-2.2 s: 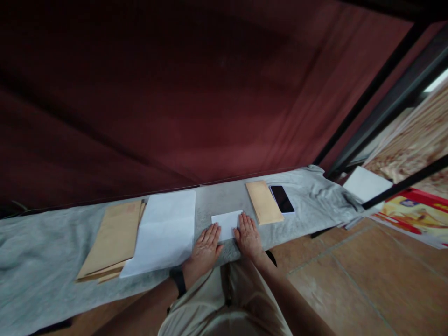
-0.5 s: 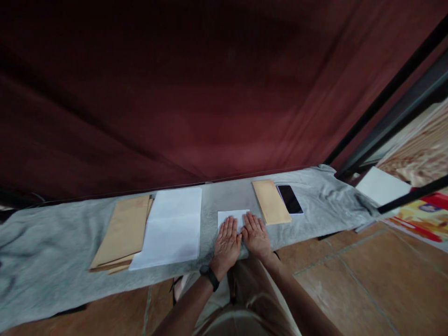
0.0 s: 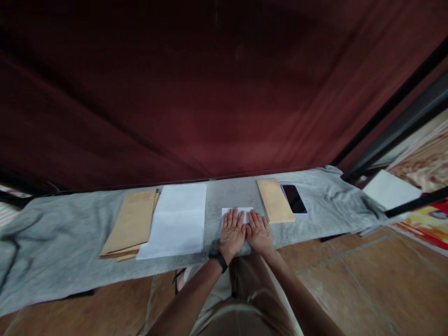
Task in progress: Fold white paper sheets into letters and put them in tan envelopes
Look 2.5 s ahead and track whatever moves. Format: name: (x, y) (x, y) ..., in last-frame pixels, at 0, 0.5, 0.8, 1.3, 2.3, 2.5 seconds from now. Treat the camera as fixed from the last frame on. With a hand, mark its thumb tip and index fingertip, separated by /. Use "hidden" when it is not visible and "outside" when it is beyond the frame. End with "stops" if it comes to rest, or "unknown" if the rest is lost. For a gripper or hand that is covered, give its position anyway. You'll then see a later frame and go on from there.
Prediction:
left hand: (242, 227)/(243, 212) (243, 227)/(245, 213) (243, 227)/(245, 213) (236, 226)/(232, 212) (227, 221)/(221, 209) unknown
right hand: (248, 226)/(248, 214) (249, 227)/(246, 214) (249, 227)/(249, 215) (252, 228)/(252, 215) (246, 235)/(245, 221) (248, 231)/(244, 218)

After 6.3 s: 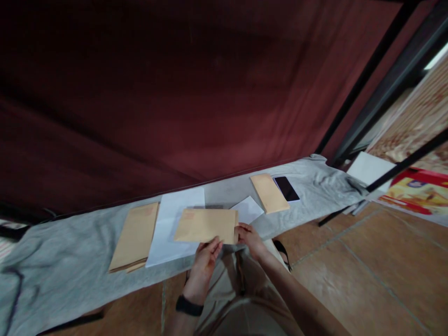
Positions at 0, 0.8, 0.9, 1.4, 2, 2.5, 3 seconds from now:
tan envelope: (206, 226) (221, 236) (224, 238) (226, 235) (229, 237) (236, 232) (232, 236)
left hand: (220, 240)/(213, 239) (229, 254)/(226, 226) (226, 256)/(228, 223) (229, 250)/(228, 221) (231, 250)/(237, 226) (231, 247)/(234, 223) (232, 249)/(234, 222)
right hand: (234, 229)/(233, 228) (242, 239)/(238, 238) (242, 242)/(239, 239) (245, 240)/(241, 234) (247, 241)/(243, 234) (252, 232)/(250, 227) (253, 235)/(251, 228)

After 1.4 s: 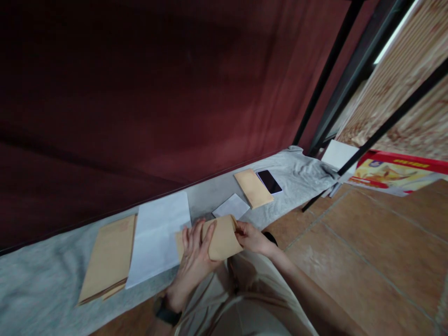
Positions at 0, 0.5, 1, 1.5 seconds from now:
tan envelope: (210, 240) (214, 241) (221, 234) (217, 239)
left hand: (217, 253)/(213, 224) (220, 253)/(223, 227) (219, 249)/(219, 224) (221, 252)/(220, 224)
right hand: (232, 240)/(227, 235) (234, 241)/(229, 235) (239, 231)/(237, 226) (240, 233)/(237, 227)

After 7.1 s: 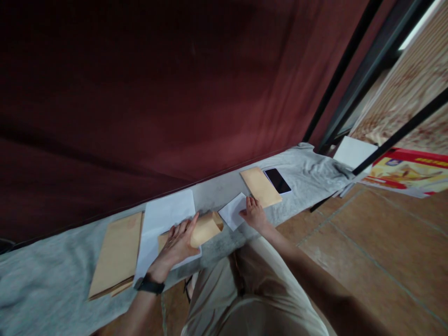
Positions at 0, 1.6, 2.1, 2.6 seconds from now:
folded white paper: (234, 211) (236, 221) (231, 221) (231, 221)
tan envelope: (192, 234) (192, 234) (202, 232) (208, 229)
left hand: (194, 248)/(196, 215) (197, 249)/(197, 217) (205, 245)/(205, 214) (213, 241)/(212, 212)
right hand: (243, 212)/(246, 199) (247, 219)/(245, 221) (234, 221)/(236, 227) (232, 224)/(231, 231)

